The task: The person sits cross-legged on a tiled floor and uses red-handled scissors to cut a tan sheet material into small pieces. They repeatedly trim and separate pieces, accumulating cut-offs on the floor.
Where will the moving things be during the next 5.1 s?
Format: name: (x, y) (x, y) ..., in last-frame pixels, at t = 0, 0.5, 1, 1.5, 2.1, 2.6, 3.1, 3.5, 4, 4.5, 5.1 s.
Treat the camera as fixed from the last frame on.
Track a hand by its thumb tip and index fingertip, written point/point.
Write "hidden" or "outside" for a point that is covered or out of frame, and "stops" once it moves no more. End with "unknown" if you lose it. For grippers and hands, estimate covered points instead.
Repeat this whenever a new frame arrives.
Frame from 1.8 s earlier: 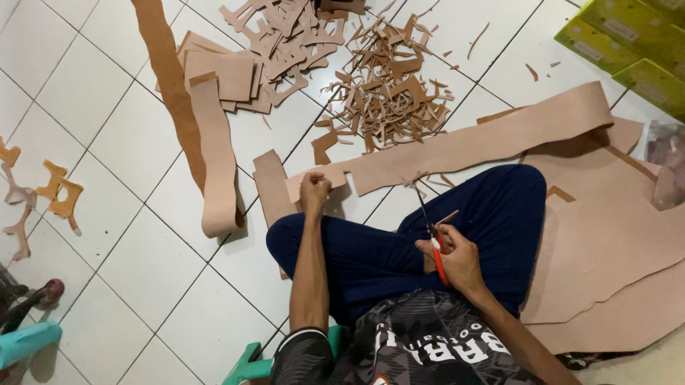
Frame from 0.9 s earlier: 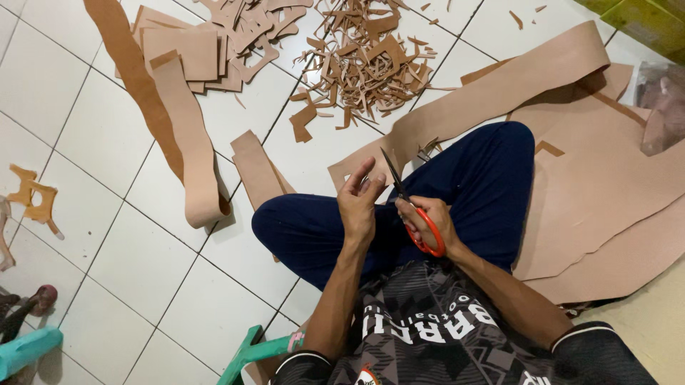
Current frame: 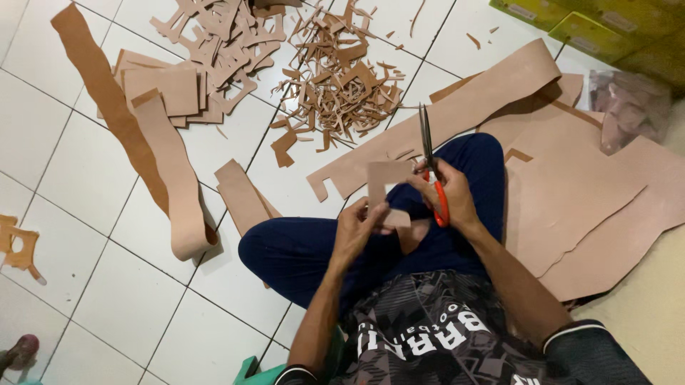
red-handled scissors: (433, 174) (407, 213) (413, 209) (396, 222) (402, 221) (408, 217) (408, 217) (410, 220) (406, 215) (408, 216) (414, 221)
U-shaped tan piece: (383, 187) (331, 164) (339, 156) (370, 147) (370, 151) (390, 166) (386, 165) (378, 165) (375, 164) (377, 170) (389, 189)
left hand: (386, 203)/(384, 201) (363, 179)/(356, 174) (357, 178)/(347, 161) (354, 180)/(344, 154) (360, 182)/(352, 156) (370, 188)/(369, 174) (370, 191)/(371, 180) (382, 194)/(377, 185) (373, 187)/(367, 166) (379, 191)/(368, 169) (380, 191)/(371, 171)
right hand: (414, 181)/(417, 173) (398, 215)/(396, 218) (405, 212)/(410, 228) (384, 227)/(381, 220) (389, 222)/(399, 237) (391, 219)/(383, 217) (398, 220)/(389, 226) (398, 217)/(395, 231) (392, 217)/(393, 229) (394, 217)/(391, 224) (402, 214)/(399, 223)

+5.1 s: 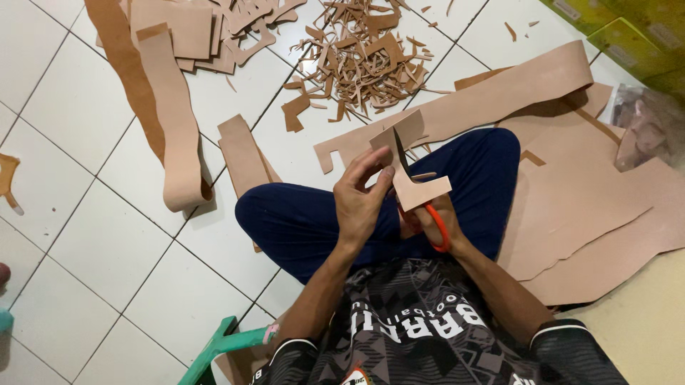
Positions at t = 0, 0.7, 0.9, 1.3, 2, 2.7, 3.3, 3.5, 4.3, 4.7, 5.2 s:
red-handled scissors: (420, 209) (426, 205) (425, 205) (419, 200) (413, 197) (422, 198) (418, 189) (409, 201) (409, 203) (412, 197) (410, 193)
U-shaped tan piece: (402, 171) (413, 189) (414, 188) (425, 173) (410, 186) (367, 210) (350, 170) (335, 152) (343, 162) (359, 172) (363, 177)
left hand: (393, 171)/(388, 149) (385, 166)/(386, 150) (385, 167)/(384, 151) (385, 170)/(382, 157) (373, 163)/(373, 156) (379, 172)/(373, 167) (380, 166)/(373, 156) (361, 154)/(345, 127) (373, 164)/(358, 134) (381, 168)/(374, 153) (384, 170)/(374, 158)
right hand: (408, 200)/(403, 208) (409, 201)/(393, 200) (408, 201)/(394, 205) (406, 196)/(397, 206) (405, 193)/(400, 207) (409, 199)/(406, 210) (397, 189)/(402, 174) (400, 203)/(392, 209) (395, 205)/(400, 218) (395, 197)/(394, 209) (397, 193)/(394, 205)

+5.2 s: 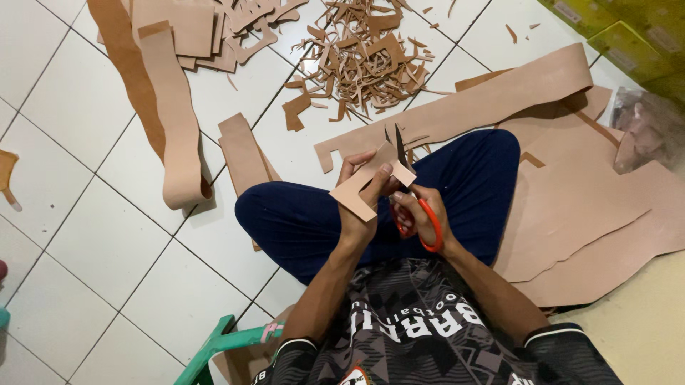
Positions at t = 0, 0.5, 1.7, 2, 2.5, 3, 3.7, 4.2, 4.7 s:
U-shaped tan piece: (364, 176) (344, 154) (363, 121) (362, 125) (373, 139) (378, 154) (393, 189) (397, 187) (396, 195)
left hand: (384, 169)/(375, 157) (375, 157)/(369, 137) (376, 164)/(357, 126) (370, 156)/(363, 132) (381, 165)/(374, 141) (380, 164)/(369, 140) (379, 166)/(373, 147) (383, 169)/(376, 152) (386, 176)/(376, 150)
right hand: (398, 193)/(394, 205) (392, 194)/(385, 184) (397, 199)/(394, 203) (393, 203)/(392, 207) (396, 202)/(393, 210) (390, 201)/(387, 204) (392, 201)/(383, 194) (392, 200)/(385, 207) (398, 194)/(389, 199)

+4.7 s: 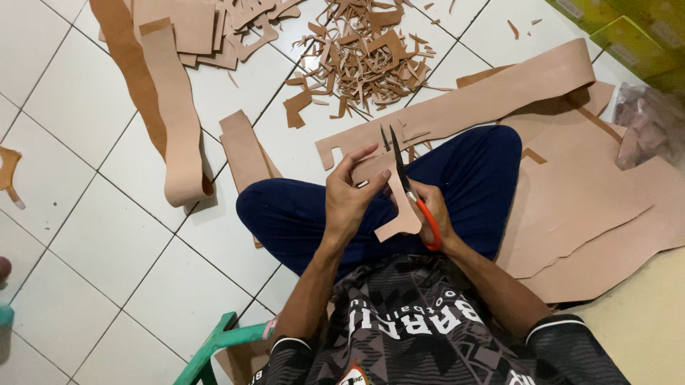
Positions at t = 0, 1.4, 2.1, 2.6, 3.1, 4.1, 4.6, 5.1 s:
red-handled scissors: (412, 195) (411, 190) (407, 188) (410, 188) (406, 185) (422, 203) (436, 193) (427, 196)
long tan strip: (461, 107) (461, 107) (461, 107) (461, 107) (461, 107) (461, 107) (484, 103) (444, 111)
U-shaped tan piece: (397, 192) (329, 143) (347, 158) (349, 163) (358, 166) (325, 146) hidden hidden
left hand: (387, 174)/(377, 148) (345, 140)/(341, 134) (374, 155)/(369, 137) (374, 158)/(372, 146) (379, 159)/(376, 146) (326, 95)/(313, 100) (384, 163)/(353, 165) (330, 128)/(329, 125)
right hand: (399, 191)/(390, 196) (396, 189)/(392, 194) (389, 188)/(381, 179) (396, 186)/(390, 197) (394, 181)/(392, 199) (412, 198)/(405, 210) (424, 188)/(419, 200) (414, 192)/(414, 203)

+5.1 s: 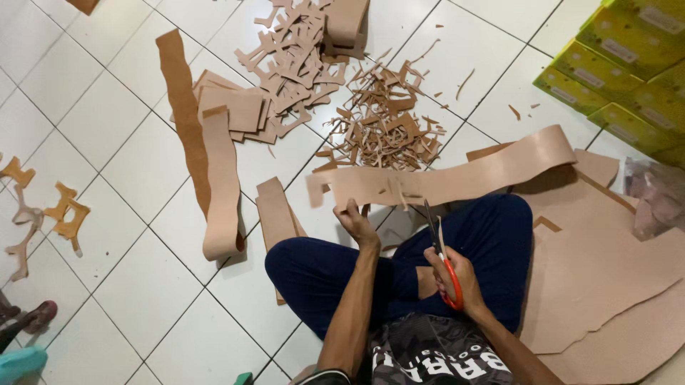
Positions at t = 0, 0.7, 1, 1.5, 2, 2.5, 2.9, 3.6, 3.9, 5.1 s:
red-handled scissors: (442, 257) (434, 214) (448, 217) (420, 268) (397, 251) (396, 253) (388, 255) (402, 253) (411, 255) (415, 256)
long tan strip: (449, 183) (418, 191) (418, 190) (421, 184) (436, 195) (431, 182) (424, 184) (439, 182) (454, 178) (455, 177)
U-shaped tan piece: hidden hidden hidden hidden hidden hidden (335, 198) (360, 192) (393, 187) (410, 221)
left hand: (352, 193)/(352, 191) (349, 187)/(350, 187) (354, 189)/(358, 192) (362, 197)/(360, 192) (371, 218)/(367, 212) (355, 216)/(357, 214) (345, 224)/(344, 220) (363, 222)/(359, 209) (371, 209)/(364, 184) (385, 224)/(388, 213)
right hand: (429, 253)/(430, 263) (433, 208)/(429, 203) (470, 200)/(436, 210) (414, 268)/(404, 274) (390, 245)/(383, 252) (387, 249)/(387, 267) (383, 251)/(370, 259) (391, 253)/(395, 268) (403, 253)/(392, 258) (401, 256)/(405, 270)

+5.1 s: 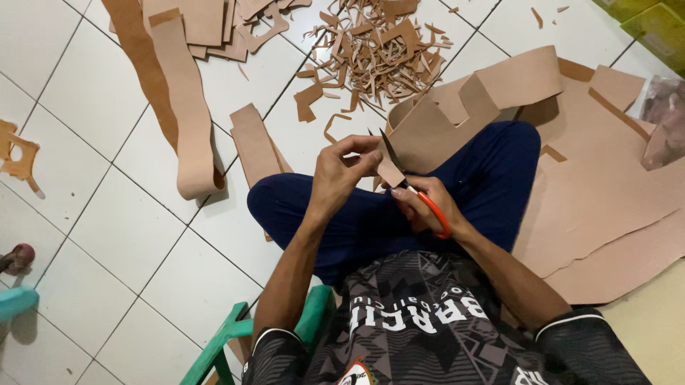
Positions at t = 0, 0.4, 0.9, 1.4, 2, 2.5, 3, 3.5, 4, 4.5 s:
red-handled scissors: (410, 188) (411, 189) (408, 193) (408, 194) (407, 195) (407, 201) (410, 203) (412, 202) (402, 202) (397, 203)
long tan strip: (471, 94) (471, 97) (468, 98) (470, 109) (465, 112) stops
U-shaped tan piece: (407, 150) (403, 147) (391, 146) (381, 144) (384, 154) (385, 165) (394, 179) (395, 186) (401, 184) (402, 174)
left hand: (378, 155)/(381, 142) (378, 159)/(380, 147) (385, 165)/(380, 156) (375, 155)/(354, 128) (378, 166)/(371, 140) (374, 159)/(368, 137) (382, 171)/(370, 144) (371, 162)/(371, 144) (366, 173)/(362, 158) (374, 178)/(366, 158)
right hand: (394, 190)/(398, 204) (401, 189)/(393, 202) (399, 194)/(392, 206) (394, 196)/(401, 212) (393, 193)/(401, 212) (395, 202)/(391, 211) (403, 202)/(394, 208) (397, 201)/(383, 197) (390, 200)/(382, 211) (389, 201)/(383, 215)

